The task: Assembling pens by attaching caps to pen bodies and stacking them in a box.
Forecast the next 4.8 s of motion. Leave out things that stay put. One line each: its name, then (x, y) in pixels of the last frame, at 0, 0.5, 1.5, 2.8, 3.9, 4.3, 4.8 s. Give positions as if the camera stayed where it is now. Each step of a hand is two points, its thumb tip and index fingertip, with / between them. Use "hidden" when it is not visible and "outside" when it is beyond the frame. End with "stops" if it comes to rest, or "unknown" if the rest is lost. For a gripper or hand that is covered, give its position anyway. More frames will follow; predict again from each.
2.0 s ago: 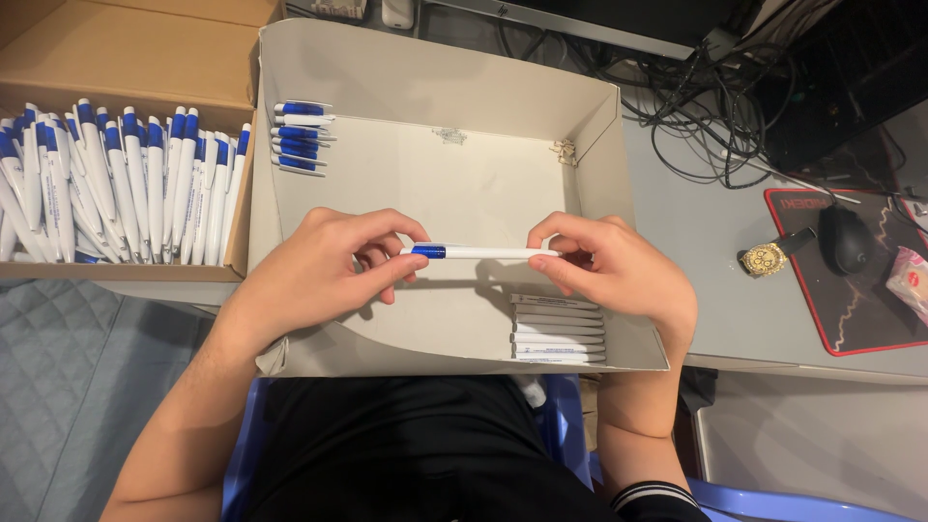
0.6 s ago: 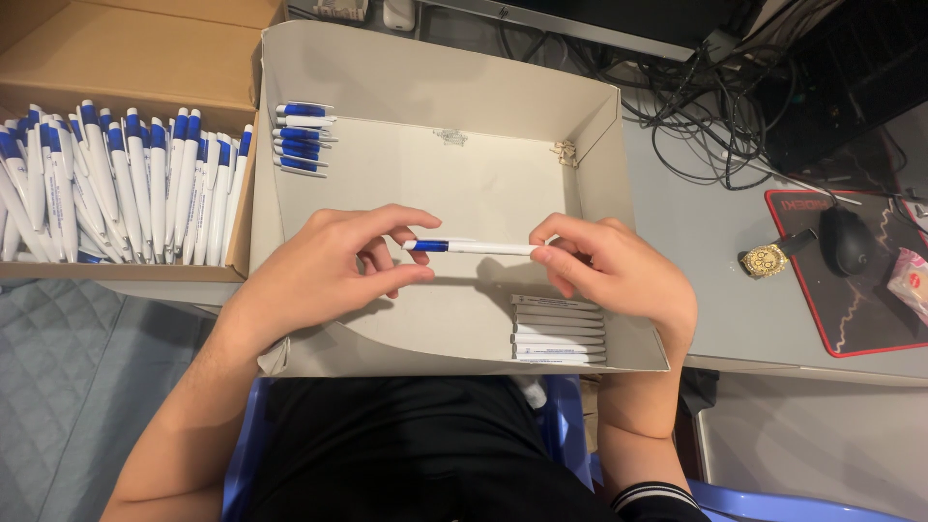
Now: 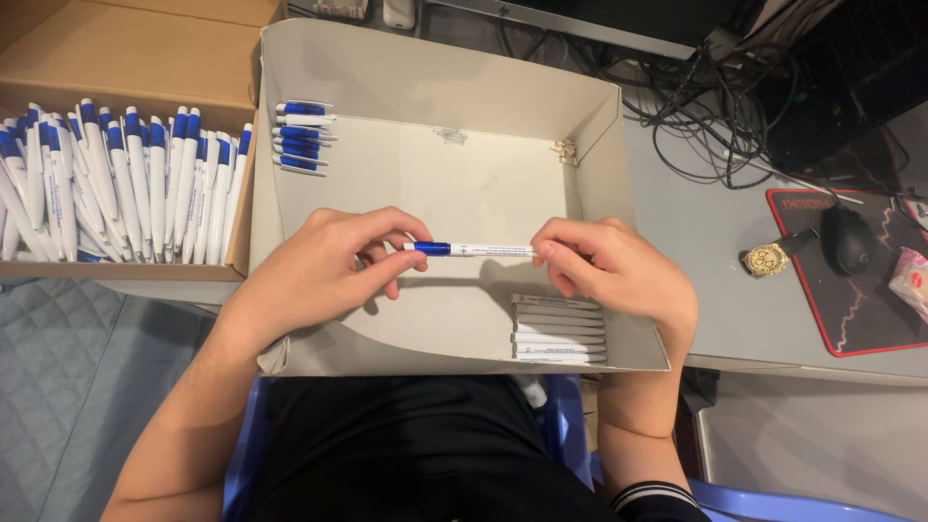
left hand: (409, 261)/(426, 253) (410, 253)/(429, 253) (406, 244)/(435, 242) (414, 259)/(429, 275) (411, 268)/(430, 253) (412, 260)/(430, 262) (415, 255)/(424, 277)
right hand: (548, 246)/(543, 274) (548, 249)/(532, 262) (542, 268)/(535, 256) (544, 257)/(534, 262) (547, 243)/(540, 275) (545, 257)/(532, 262) (542, 269)/(535, 260)

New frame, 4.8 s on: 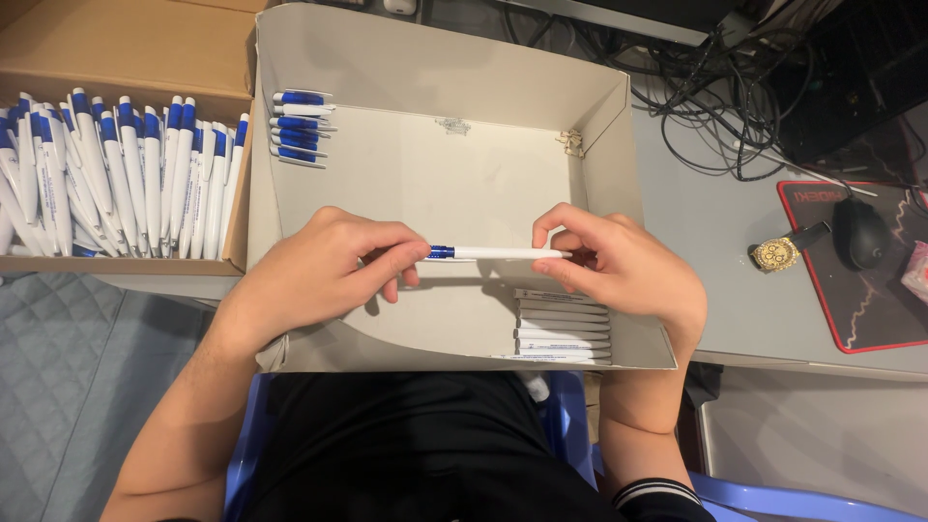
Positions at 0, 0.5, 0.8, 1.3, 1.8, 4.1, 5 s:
white pen barrel: (510, 254) (506, 249) (505, 249) (510, 250) (514, 226) (504, 258) (504, 259)
blue pen cap with white clip: (438, 252) (431, 246) (430, 243) (434, 249) (413, 208) hidden hidden
thin white ink refill: hidden hidden hidden hidden (461, 201) (443, 251) (441, 254)
left hand: (416, 249)/(425, 272) (412, 265)/(432, 243) (414, 254)/(431, 251) (411, 240)/(416, 266) (401, 212)/(418, 203) (382, 114)/(386, 116) unknown
right hand: (546, 264)/(539, 254) (551, 238)/(548, 271) (549, 249)/(538, 259) (548, 261)/(539, 251) (551, 244)/(547, 245) (539, 262)/(536, 262) (539, 263)/(538, 261)

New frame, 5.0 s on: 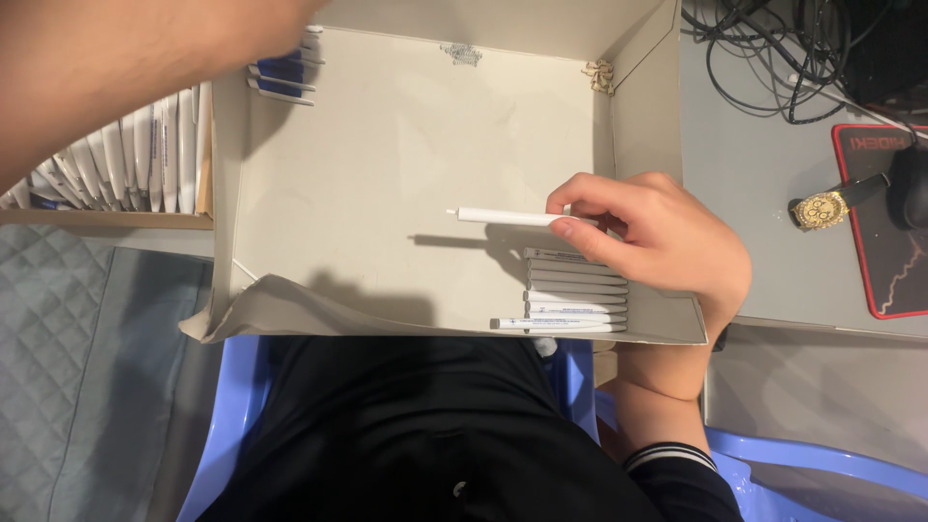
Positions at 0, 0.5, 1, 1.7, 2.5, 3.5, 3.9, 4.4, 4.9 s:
white pen barrel: (522, 219) (537, 195) (528, 218) (546, 201) (507, 65) (508, 62) (508, 61) (528, 214) (544, 244)
thin white ink refill: (451, 212) (458, 184) (453, 195) (445, 209) (351, 261) (307, 289) stops
right hand: (562, 225)/(560, 223) (576, 205)/(575, 198) (490, 236)/(466, 172) (518, 209)/(515, 207) (502, 75)/(507, 71) (493, 47)/(497, 30) (531, 66)/(513, 69) (529, 218)/(537, 219) (537, 251)/(529, 238)

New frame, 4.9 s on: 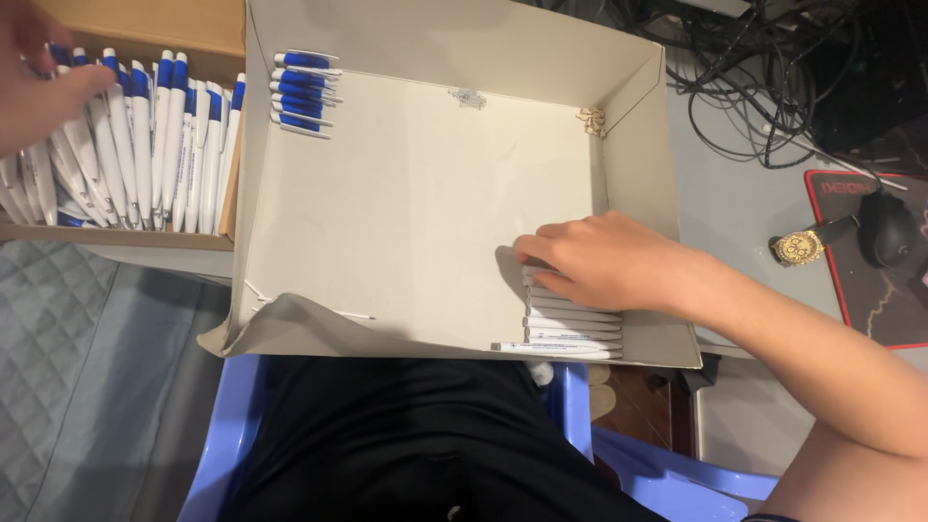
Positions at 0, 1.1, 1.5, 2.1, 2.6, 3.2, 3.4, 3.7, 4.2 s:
white pen barrel: (548, 271) (581, 283) stops
white pen with blue cap: (75, 123) (54, 113) hidden (504, 256) (501, 263) stops
left hand: (104, 67)/(62, 41) (66, 67)/(47, 54) outside (464, 263)/(451, 244) (437, 285)/(451, 254) (436, 281)/(454, 255) (435, 278)/(453, 259) (435, 276)/(452, 268) (432, 274)/(446, 285)
right hand: (540, 278)/(532, 265) (547, 270)/(539, 253) (555, 267)/(542, 255) (550, 278)/(533, 248) (572, 270)/(581, 297) (585, 260)/(575, 295) (581, 259)/(587, 292) (585, 256)/(601, 290) (583, 254)/(600, 289)

